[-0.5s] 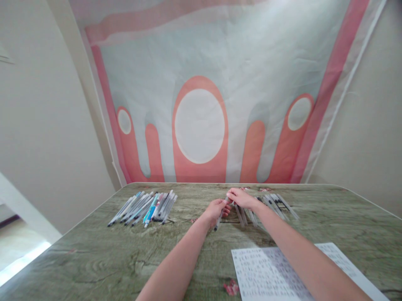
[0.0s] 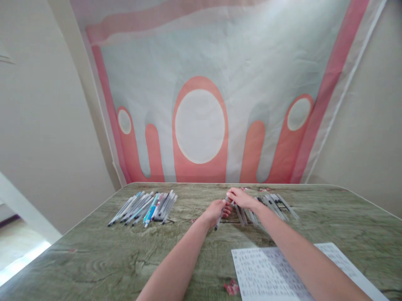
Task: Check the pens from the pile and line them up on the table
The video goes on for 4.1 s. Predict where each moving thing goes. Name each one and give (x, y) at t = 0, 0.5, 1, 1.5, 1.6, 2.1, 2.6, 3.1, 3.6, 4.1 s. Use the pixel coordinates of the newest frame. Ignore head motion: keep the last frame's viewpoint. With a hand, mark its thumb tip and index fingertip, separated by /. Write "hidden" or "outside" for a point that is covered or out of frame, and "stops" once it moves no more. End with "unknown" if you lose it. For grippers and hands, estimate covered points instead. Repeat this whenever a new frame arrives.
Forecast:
clear gel pen: (222, 212) (221, 213) (222, 213) (210, 196) (211, 196) (214, 192) stops
left hand: (226, 200)/(230, 206) (223, 198)/(226, 202) (223, 199)/(226, 201) (205, 188)/(207, 185) (206, 188)/(207, 185) (214, 192)/(212, 190) (213, 192)/(211, 192) stops
right hand: (229, 193)/(229, 197) (233, 199)/(234, 202) (234, 201)/(233, 203) (219, 210)/(221, 215) (220, 208)/(222, 213) (226, 198)/(229, 204) (226, 196)/(228, 201) (227, 194)/(228, 201) (227, 196)/(229, 204) (226, 199)/(229, 202)

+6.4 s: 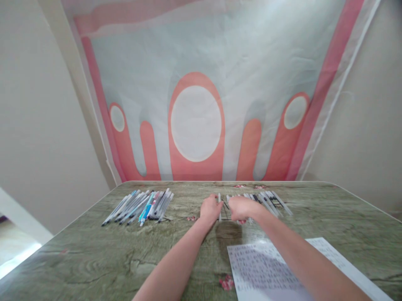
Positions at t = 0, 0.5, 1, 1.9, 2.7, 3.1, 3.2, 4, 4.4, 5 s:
clear gel pen: (220, 207) (221, 205) (224, 207) (225, 208) (224, 208) (224, 209) (224, 209) (229, 206) stops
left hand: (222, 203)/(219, 198) (225, 204)/(220, 199) (223, 204)/(223, 200) (223, 205)/(224, 201) (223, 205)/(224, 201) (223, 205)/(224, 201) (223, 205)/(224, 201) (222, 205)/(223, 200) (186, 199)/(188, 196) (189, 205)/(190, 205)
right hand: (237, 219)/(240, 224) (232, 199)/(233, 201) (232, 197)/(229, 198) (231, 201)/(229, 203) (230, 200)/(229, 202) (231, 202)/(229, 202) (231, 201)/(229, 203) (223, 195)/(222, 197) (227, 196)/(224, 198) (214, 222)/(211, 222)

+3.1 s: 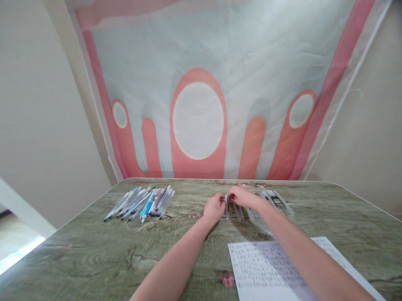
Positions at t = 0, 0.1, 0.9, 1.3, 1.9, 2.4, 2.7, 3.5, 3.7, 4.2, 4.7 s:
clear gel pen: hidden hidden hidden hidden (192, 199) (218, 234) (216, 237) (213, 240) (213, 239) (207, 230) (204, 222)
left hand: (224, 203)/(225, 199) (225, 203)/(226, 199) (224, 203)/(225, 198) (187, 197)/(189, 193) (190, 202)/(192, 202) (224, 215)/(227, 217) (221, 212)/(222, 216) (220, 211)/(222, 216) (219, 209)/(223, 220) (222, 212)/(218, 212) (222, 207)/(222, 204)
right hand: (233, 200)/(231, 201) (232, 199)/(231, 201) (225, 193)/(224, 195) (230, 194)/(226, 196) (216, 219)/(212, 219) (226, 206)/(221, 212) (224, 208)/(216, 216) (222, 208)/(217, 217) (222, 207)/(218, 216) (224, 207)/(219, 215) (225, 206)/(220, 217)

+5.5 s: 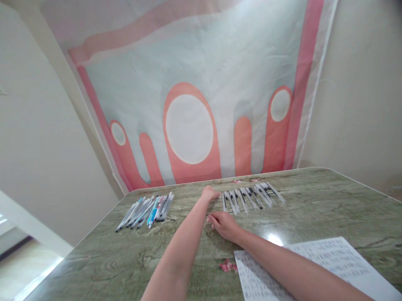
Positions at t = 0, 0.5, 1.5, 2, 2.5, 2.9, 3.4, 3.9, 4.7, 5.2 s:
clear gel pen: (206, 211) (209, 205) (207, 207) (206, 206) (208, 203) stops
left hand: (221, 192)/(219, 194) (208, 192)/(213, 190) (202, 194)/(203, 195) (201, 195)/(201, 197) (213, 195)/(212, 198) (220, 197)/(220, 200) (220, 197)/(220, 200) (217, 196)/(217, 198) (217, 194)/(213, 185) (208, 194)/(212, 193)
right hand: (210, 217)/(211, 226) (212, 211)/(212, 216) (211, 215)/(212, 220) (211, 216)/(212, 221) (212, 213)/(213, 218) (213, 212)/(213, 216) (213, 212)/(213, 217) (212, 214)/(213, 218) (212, 214)/(213, 219) (213, 209)/(213, 214)

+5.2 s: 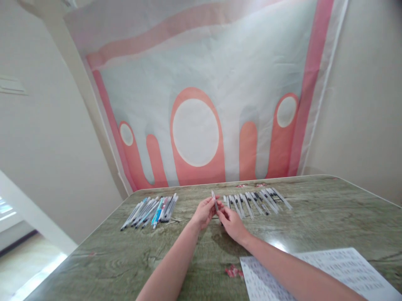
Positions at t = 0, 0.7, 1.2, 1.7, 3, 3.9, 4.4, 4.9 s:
clear gel pen: (215, 204) (205, 205) (205, 205) (204, 205) (203, 206) (201, 205) (181, 202) (209, 209)
thin pen refill: hidden hidden hidden hidden hidden hidden (207, 204) (214, 211)
left hand: (213, 197)/(217, 196) (201, 200)/(202, 197) (200, 200)/(201, 199) (200, 201)/(200, 201) (200, 200)/(199, 202) (198, 199)/(197, 202) (176, 197)/(178, 198) (210, 199)/(209, 198)

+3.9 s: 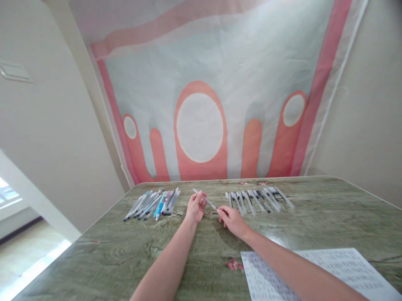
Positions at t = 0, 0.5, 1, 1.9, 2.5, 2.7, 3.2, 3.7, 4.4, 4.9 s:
clear gel pen: (205, 199) (186, 195) (214, 202) (222, 205) (222, 203) (221, 203) stops
thin pen refill: hidden (211, 198) (217, 206) hidden hidden hidden hidden hidden hidden hidden
left hand: (202, 194)/(200, 196) (180, 191)/(182, 192) (214, 193)/(213, 192) (223, 195)/(223, 196) (220, 202)/(223, 199) (221, 204)/(223, 200) (222, 204)/(224, 200) (222, 204)/(224, 200) (179, 197)/(178, 196) (184, 196)/(183, 197)
right hand: (220, 211)/(217, 214) (220, 209)/(221, 214) (220, 211)/(220, 215) (238, 191)/(236, 188) (228, 198)/(226, 196) (226, 199)/(225, 199) (228, 194)/(227, 192) stops

